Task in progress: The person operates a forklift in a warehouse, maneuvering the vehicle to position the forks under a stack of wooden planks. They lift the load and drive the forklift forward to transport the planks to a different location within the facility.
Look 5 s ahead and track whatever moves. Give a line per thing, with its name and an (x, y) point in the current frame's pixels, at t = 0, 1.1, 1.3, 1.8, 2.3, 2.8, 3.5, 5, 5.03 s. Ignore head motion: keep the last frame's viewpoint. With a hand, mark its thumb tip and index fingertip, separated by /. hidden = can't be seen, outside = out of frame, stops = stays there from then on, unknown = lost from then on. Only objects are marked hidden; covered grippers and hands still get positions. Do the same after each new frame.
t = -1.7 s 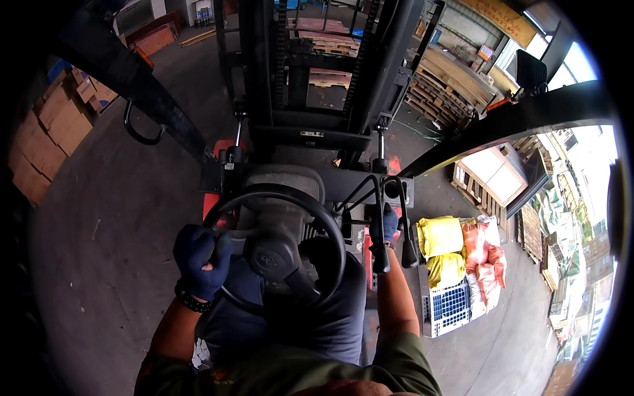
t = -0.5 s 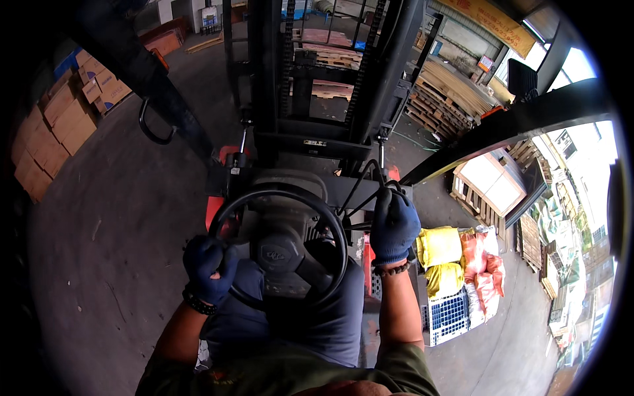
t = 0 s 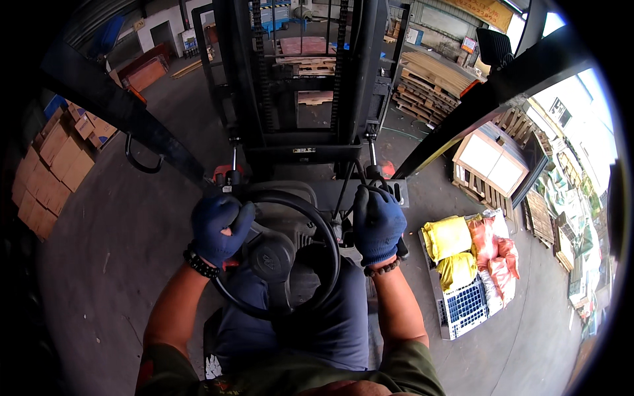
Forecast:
black steering wheel: (270, 255) (272, 213) (273, 197) (283, 197) (290, 200) (289, 201) (290, 187) (285, 123) (285, 122)
black lift lever: (371, 206) (361, 179) (359, 168) (378, 188) (386, 217) (385, 196) (383, 156) (361, 104) (361, 103)
left hand: (245, 206)/(237, 218) (266, 166)/(254, 175) (268, 155)/(257, 163) (286, 155)/(275, 163) (301, 156)/(286, 164) (303, 155)/(288, 163) (358, 157)/(341, 160) (339, 156)/(327, 156) (335, 157)/(323, 157)
right hand: (360, 193)/(362, 193) (349, 160)/(351, 159) (347, 149)/(349, 148) (369, 171)/(367, 167) (372, 206)/(373, 198) (370, 179)/(372, 177) (368, 143)/(374, 151) (347, 87)/(352, 95) (346, 86)/(351, 94)

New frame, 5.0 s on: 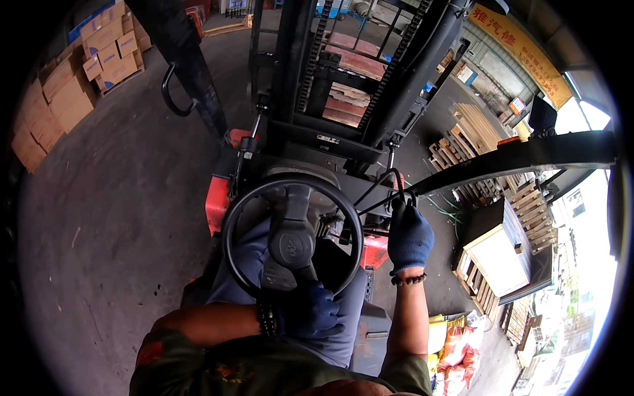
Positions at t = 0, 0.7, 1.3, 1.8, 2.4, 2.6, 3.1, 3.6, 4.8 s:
black steering wheel: (293, 240) (306, 217) (286, 174) (310, 176) (310, 174) (310, 169) stops
black lift lever: (405, 214) (411, 192) (395, 154) (402, 159) (393, 175) (385, 199) (384, 199) (388, 193) (393, 199)
black tilt lever: (407, 163) (407, 163) (407, 163) (407, 163) (407, 163) (407, 163) (407, 163) (407, 163) (407, 195)
left hand: (338, 328)/(324, 322) (332, 306)/(319, 299) (315, 265)/(300, 256) (341, 250)/(324, 244) (342, 246)/(325, 240) (344, 240)/(325, 235) stops
right hand: (398, 205)/(399, 214) (405, 178)/(405, 191) (388, 140)/(390, 153) (396, 149)/(398, 159) (385, 166)/(387, 171) (374, 192)/(377, 189) (374, 192)/(377, 190) (377, 186)/(381, 182) (397, 218)/(404, 196)

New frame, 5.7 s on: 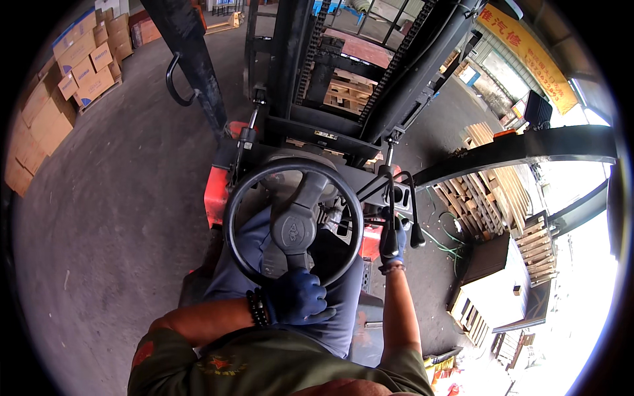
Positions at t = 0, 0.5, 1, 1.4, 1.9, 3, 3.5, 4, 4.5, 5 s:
black steering wheel: (293, 228) (291, 224) (302, 218) (290, 238) (282, 284) (81, 321) (374, 302) (391, 340) (382, 368) (363, 370)
black tilt lever: (417, 236) (417, 236) (417, 236) (407, 249) (402, 284) (150, 373) (445, 297) (447, 316) (447, 326) (438, 334)
gear lever with round black knob: hidden (369, 277) (380, 279) (381, 300) stops
left hand: (329, 313)/(310, 308) (328, 306)/(309, 301) (388, 255)/(367, 253) (326, 168)/(305, 180) (235, 245)/(225, 255) (108, 382)/(101, 374) (365, 355)/(357, 358) (367, 336)/(363, 343) (447, 351)/(433, 352) outside
right hand: (386, 218)/(386, 211) (362, 264)/(363, 268) (383, 260)/(380, 262) (393, 245)/(394, 238) (387, 283)/(393, 275) (156, 356)/(162, 348) (430, 294)/(429, 292) (442, 307)/(443, 303) (437, 330)/(440, 322) (434, 334)/(429, 331)

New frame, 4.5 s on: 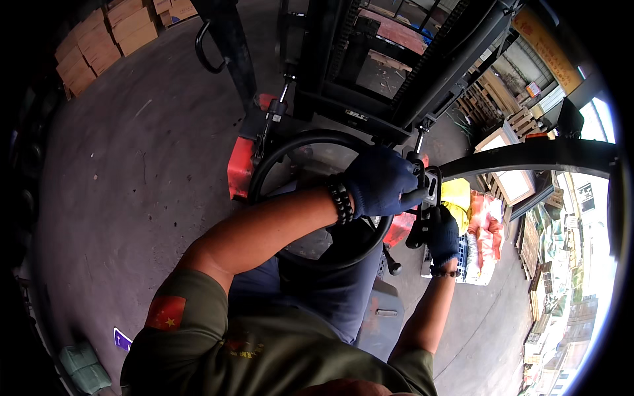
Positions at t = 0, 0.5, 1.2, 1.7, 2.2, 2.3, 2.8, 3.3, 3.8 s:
black steering wheel: (319, 196) (302, 216) (327, 260) (308, 335) (327, 351) (376, 363) (408, 343) (398, 332) (396, 328)
black tilt lever: (437, 223) (425, 230) (433, 254) (426, 303) (432, 315) (453, 310) (458, 304) stops
gear lever with round black knob: (393, 267) (393, 267) (393, 267) (393, 267) (393, 267) (393, 267) (428, 330) hidden hidden
left hand: (421, 196)/(398, 192) (312, 293)/(291, 290) (390, 222)/(369, 222) (365, 312)/(344, 310) (327, 326)/(310, 329) (357, 347)/(340, 352) (377, 351)/(367, 357) (364, 353)/(354, 361) (405, 376)/(400, 374)
right hand: (423, 227)/(427, 214) (417, 223)/(412, 221) (423, 250)/(423, 249) (420, 302)/(416, 297) (447, 316)/(437, 303) (457, 316)/(445, 306) (432, 325)/(427, 323) (440, 281)/(434, 281) (444, 272)/(441, 272)

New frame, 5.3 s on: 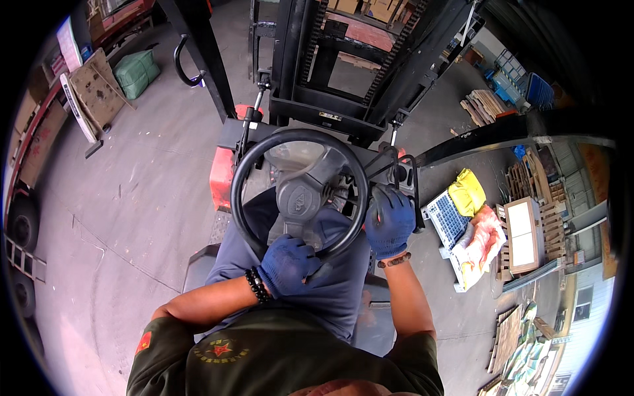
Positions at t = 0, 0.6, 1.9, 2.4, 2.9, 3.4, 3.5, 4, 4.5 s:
black steering wheel: (300, 197) (307, 163) (316, 101) (318, 95) (319, 89) (320, 90) (318, 91) (318, 94) (323, 97)
black lift lever: (390, 203) (412, 141) (401, 97) (398, 85) (393, 88) stops
black tilt lever: (418, 220) hidden hidden hidden hidden (426, 104) (424, 101) (427, 103) (432, 108)
left hand: (324, 270)/(311, 270) (302, 220)/(288, 224) (295, 124)/(279, 130) (296, 118)/(281, 121) (299, 109)/(285, 111) (297, 112)/(283, 113) (297, 114)/(284, 114) (314, 135)/(303, 130) (368, 147)/(353, 143)
right hand: (377, 204)/(378, 187) (401, 127)/(404, 117) (395, 86)/(395, 79) (392, 82)/(393, 75) (393, 96)/(392, 88) (427, 87)/(424, 87) (427, 85)/(423, 85) (428, 89)/(425, 88) (434, 90)/(430, 90)

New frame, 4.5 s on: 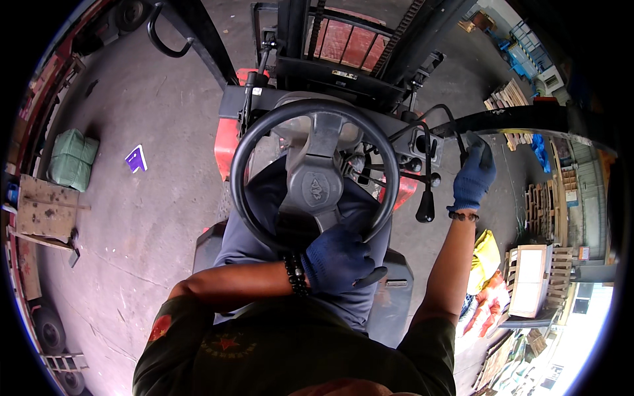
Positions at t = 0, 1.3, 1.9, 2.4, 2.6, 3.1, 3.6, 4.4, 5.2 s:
black steering wheel: (315, 181) (316, 153) (331, 124) (330, 109) (332, 106) (343, 92) (351, 73) (344, 65) (350, 49)
black lift lever: (426, 207) (433, 124) (443, 93) (429, 76) (428, 72) (428, 82) (425, 53) (410, 88) (412, 81)
black tilt lever: (468, 161) hidden hidden hidden hidden hidden hidden (435, 100) (435, 100)
left hand: (375, 273)/(357, 270) (331, 70)/(323, 81) (286, 121)/(273, 135) (311, 150)/(294, 159) (313, 148)/(296, 156) (343, 140)/(325, 144) (415, 51)/(402, 55) (309, 57)/(303, 63) (390, 17)/(379, 24)
right hand: (477, 144)/(469, 136) (424, 122)/(428, 116) (430, 91)/(436, 88) (423, 79)/(429, 76) (421, 77)/(426, 75) (420, 90)/(423, 85) (419, 59)/(423, 59) (399, 104)/(404, 98) (403, 97)/(406, 96)

